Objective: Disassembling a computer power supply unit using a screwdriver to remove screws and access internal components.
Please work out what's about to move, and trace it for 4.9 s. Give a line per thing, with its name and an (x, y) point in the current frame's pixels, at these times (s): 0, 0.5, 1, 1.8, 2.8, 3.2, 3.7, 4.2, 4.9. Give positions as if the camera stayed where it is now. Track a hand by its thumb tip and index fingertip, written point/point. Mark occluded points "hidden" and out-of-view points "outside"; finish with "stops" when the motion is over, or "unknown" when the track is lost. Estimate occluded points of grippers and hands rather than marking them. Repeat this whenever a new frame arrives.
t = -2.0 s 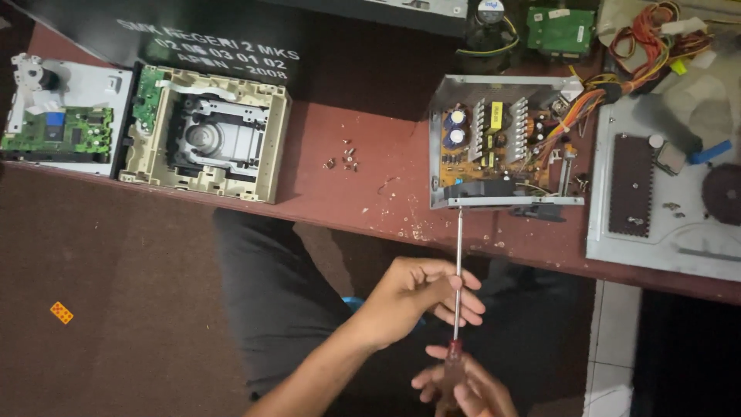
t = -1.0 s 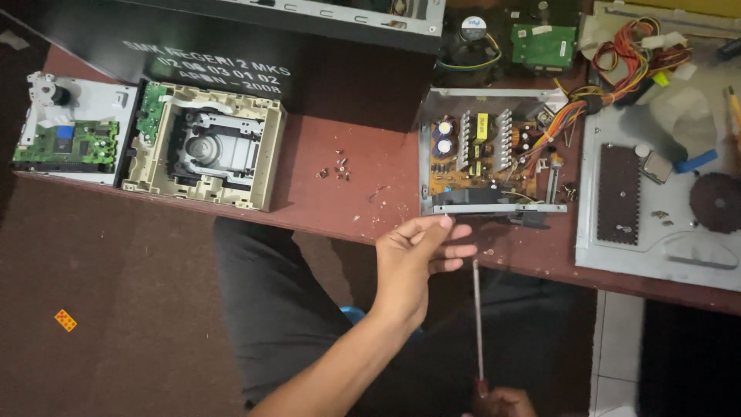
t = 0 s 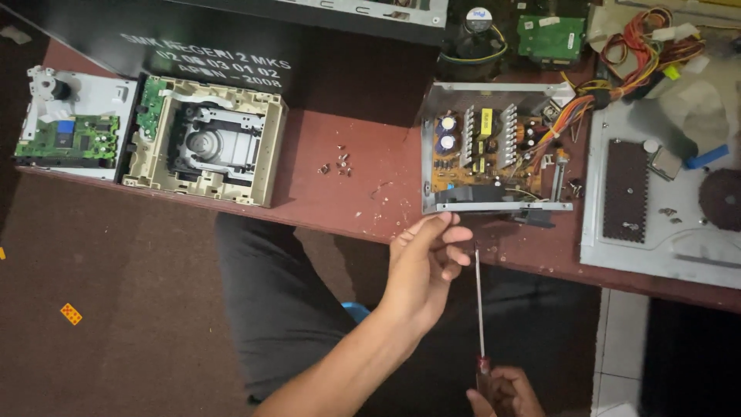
long screwdriver with clear red handle: (482, 342) (488, 329) (457, 307) (440, 310) (415, 295) stops
left hand: (440, 221)/(452, 220) (385, 232)/(387, 226) (426, 252)/(418, 263) (440, 270)/(446, 279) (422, 265)/(435, 277) (421, 271)/(431, 281) (426, 275)/(430, 278) (422, 271)/(430, 272) (418, 264)/(435, 266)
right hand: (473, 395)/(494, 375) (483, 385)/(498, 373) (457, 358)/(466, 351) (455, 351)/(414, 350) (413, 348)/(392, 337) (410, 340)/(406, 331) (392, 353)/(397, 340) (401, 348)/(399, 337) (408, 353)/(405, 333)

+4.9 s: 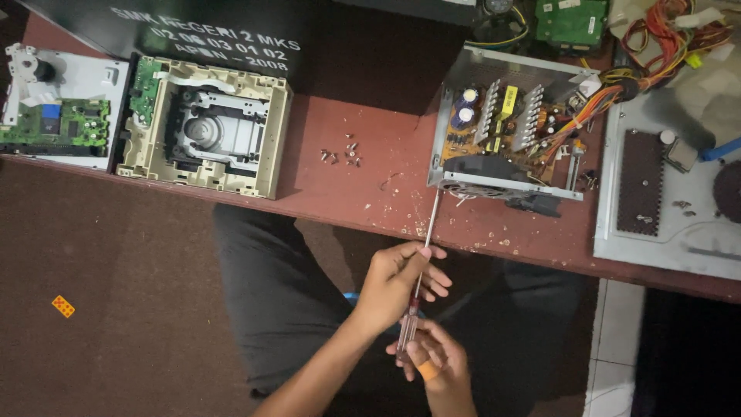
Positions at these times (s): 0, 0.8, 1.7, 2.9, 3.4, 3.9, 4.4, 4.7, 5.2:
long screwdriver with clear red handle: (419, 285) (426, 285) (421, 276) (479, 301) (669, 222) (553, 62) (550, 60) (549, 62) (535, 54)
open power supply unit with wires: (512, 130) (512, 130) (512, 130) (512, 130) (512, 130) (523, 113) (527, 110) (523, 115) (531, 118)
black power supply fan: (480, 167) (480, 167) (480, 167) (480, 167) (480, 167) (493, 158) (494, 157) (493, 163) (488, 166)
left hand: (425, 255)/(442, 257) (431, 263)/(431, 269) (427, 255)/(432, 263) (428, 201)/(413, 185) (434, 180)/(423, 178) (433, 178)/(424, 177) (436, 174)/(422, 177) (438, 176)/(426, 176) (359, 150)/(349, 149)
right hand: (411, 344)/(408, 323) (405, 340)/(407, 336) (409, 324)/(399, 313) (449, 353)/(453, 334) (631, 240)/(656, 200) (540, 122)/(533, 115) (541, 118)/(536, 116) (539, 118)/(534, 120) (531, 123)/(528, 127)

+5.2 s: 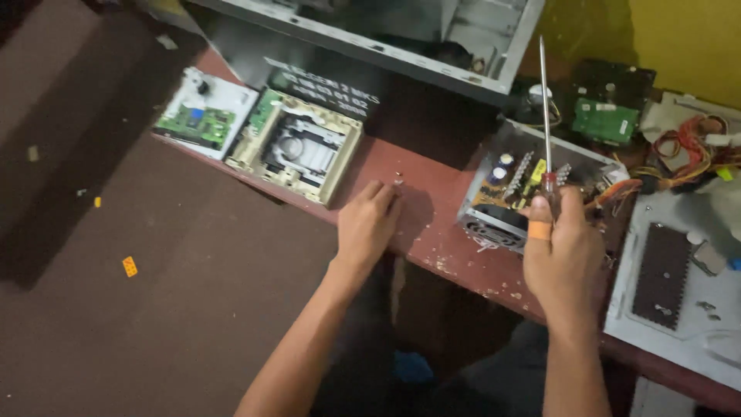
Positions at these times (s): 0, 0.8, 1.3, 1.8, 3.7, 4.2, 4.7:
long screwdriver with clear red handle: (548, 151) (524, 372) (584, 369) (583, 334) hidden hidden hidden
open power supply unit with wires: (538, 191) (545, 210) (545, 210) (545, 210) outside outside outside
black power supply fan: (500, 215) (514, 212) (523, 209) (484, 201) hidden hidden hidden
left hand: (401, 201)/(393, 198) (486, 216)/(491, 210) (520, 224)/(540, 199) (486, 226)/(503, 181) outside outside outside
right hand: (541, 199)/(540, 204) (497, 396)/(487, 384) (550, 399)/(543, 390) (567, 362)/(585, 357) unknown

